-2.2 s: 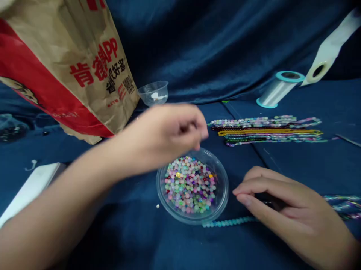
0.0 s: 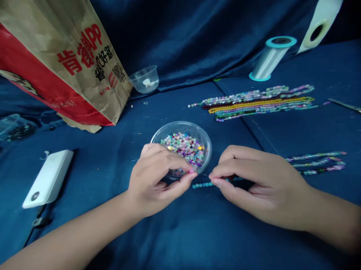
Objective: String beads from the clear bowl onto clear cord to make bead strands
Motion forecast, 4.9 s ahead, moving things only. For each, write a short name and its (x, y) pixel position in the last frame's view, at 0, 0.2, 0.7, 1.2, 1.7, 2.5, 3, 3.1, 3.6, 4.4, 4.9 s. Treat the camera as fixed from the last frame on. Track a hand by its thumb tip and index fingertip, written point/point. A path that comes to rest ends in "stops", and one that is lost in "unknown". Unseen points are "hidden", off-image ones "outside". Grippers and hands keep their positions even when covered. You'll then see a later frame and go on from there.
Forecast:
left hand: (194, 171)/(191, 172) (195, 173)/(190, 173) (194, 173)/(193, 172) (189, 169)/(195, 167) (191, 172)/(198, 172) (193, 174)/(195, 175) (193, 178)/(198, 182) (193, 179)/(198, 184) (194, 177)/(194, 179) (195, 179)/(197, 181) (197, 179)/(197, 179)
right hand: (217, 177)/(212, 185) (216, 177)/(210, 184) (217, 178)/(211, 183) (221, 177)/(219, 188) (219, 179)/(212, 187) (218, 179)/(211, 186) (219, 181)/(211, 188) (219, 181)/(213, 189) (222, 182)/(219, 192) (220, 181)/(217, 192) (220, 182)/(214, 190)

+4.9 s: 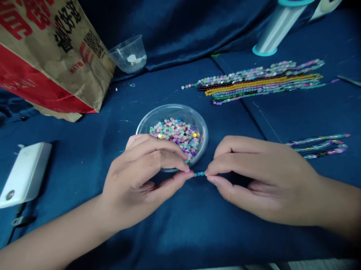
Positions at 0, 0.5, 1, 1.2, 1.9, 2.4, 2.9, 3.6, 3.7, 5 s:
turquoise bead strand on clear cord: (201, 173) (202, 173) (202, 173) (203, 174) (201, 174) (201, 173) (200, 173) (202, 180) (206, 180) (199, 171)
pink bead: (187, 170) (185, 169) (185, 169) (185, 169) (196, 185) (199, 187) (200, 187) (189, 183) stops
left hand: (191, 171)/(191, 171) (190, 172)/(186, 170) (190, 172)/(185, 169) (190, 171)/(186, 169) (199, 183)/(198, 183) (200, 190)/(198, 188) unknown
right hand: (217, 172)/(209, 182) (217, 172)/(210, 181) (218, 172)/(213, 183) (218, 173)/(213, 182) (214, 184)/(207, 192) (212, 183)/(205, 194) (211, 184)/(203, 193) (212, 171)/(207, 178) (214, 166)/(207, 171) (221, 167)/(212, 167)

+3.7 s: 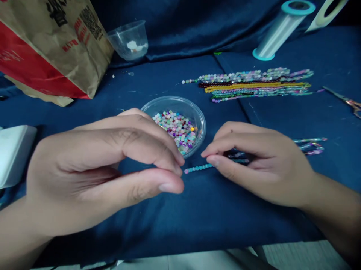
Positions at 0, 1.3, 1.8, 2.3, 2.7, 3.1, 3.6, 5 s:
turquoise bead strand on clear cord: (203, 167) (195, 162) (194, 163) (195, 163) (200, 158) (203, 157) (203, 158) (195, 163)
pink bead: (186, 172) (186, 172) (186, 172) (186, 172) (181, 164) (183, 163) (183, 163) hidden
pink bead: hidden hidden hidden hidden (189, 137) (188, 141) (189, 144) (197, 158)
left hand: (207, 184)/(178, 179) (174, 132)/(186, 140) unknown
right hand: (209, 157)/(203, 161) (215, 159)/(207, 159) (213, 161)/(207, 158) (212, 155)/(208, 157) (218, 139)/(214, 148) (219, 139)/(216, 146) (215, 138)/(212, 145) (206, 152)/(201, 159)

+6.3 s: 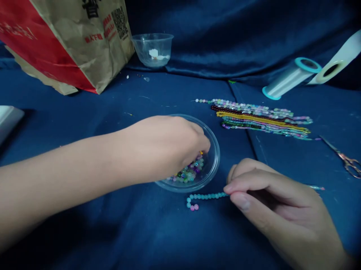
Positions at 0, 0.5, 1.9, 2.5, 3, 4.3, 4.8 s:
pink bead: hidden hidden (208, 163) (207, 163) (212, 181) (201, 207) (201, 207)
right hand: (227, 190)/(225, 198) (226, 188)/(222, 197) (226, 177)/(221, 185) (226, 177)/(221, 185) (224, 182)/(219, 191) (220, 211)/(216, 214) (221, 207)/(218, 212)

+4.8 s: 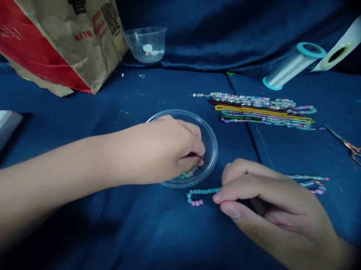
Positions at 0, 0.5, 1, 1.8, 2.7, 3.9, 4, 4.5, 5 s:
turquoise bead strand on clear cord: (201, 191) (208, 190) (207, 190) (205, 191) (200, 194) stops
pink bead: hidden (210, 147) (209, 155) (215, 174) (204, 199) stops
pink bead: hidden hidden hidden hidden hidden (205, 160) (207, 162) (210, 167) (211, 170)
left hand: (198, 159)/(193, 169) (214, 149)/(217, 150) (210, 158)/(218, 160) (213, 170)/(228, 179) (231, 186)/(240, 178) (200, 162)/(210, 165) (202, 163)/(212, 167) (210, 169)/(215, 172) (211, 172)/(216, 178)
right hand: (219, 201)/(215, 205) (226, 172)/(220, 183) (219, 177)/(215, 185) (216, 178)/(217, 190) (220, 215)/(220, 221) (218, 188)/(217, 201) (218, 190)/(216, 202) (211, 192)/(209, 204) (210, 193)/(208, 205)

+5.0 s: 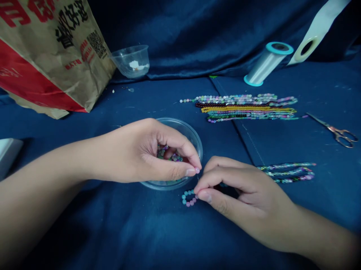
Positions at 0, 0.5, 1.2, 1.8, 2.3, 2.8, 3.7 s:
pink bead: (197, 170) (197, 173) (200, 187) (198, 196) (196, 203) (196, 203) hidden
pink bead: hidden hidden hidden hidden hidden (167, 165) (183, 174)
left hand: (193, 172)/(200, 177) (195, 175)/(199, 178) (197, 188)/(204, 190) (208, 204)/(217, 200) (151, 170)/(138, 182) (164, 166)/(172, 170) (181, 175)/(189, 178)
right hand: (197, 192)/(196, 203) (197, 190)/(197, 202) (198, 188)/(198, 202) (206, 225)/(203, 230) (198, 216)/(195, 223) (197, 208)/(196, 219) (197, 194)/(194, 205)

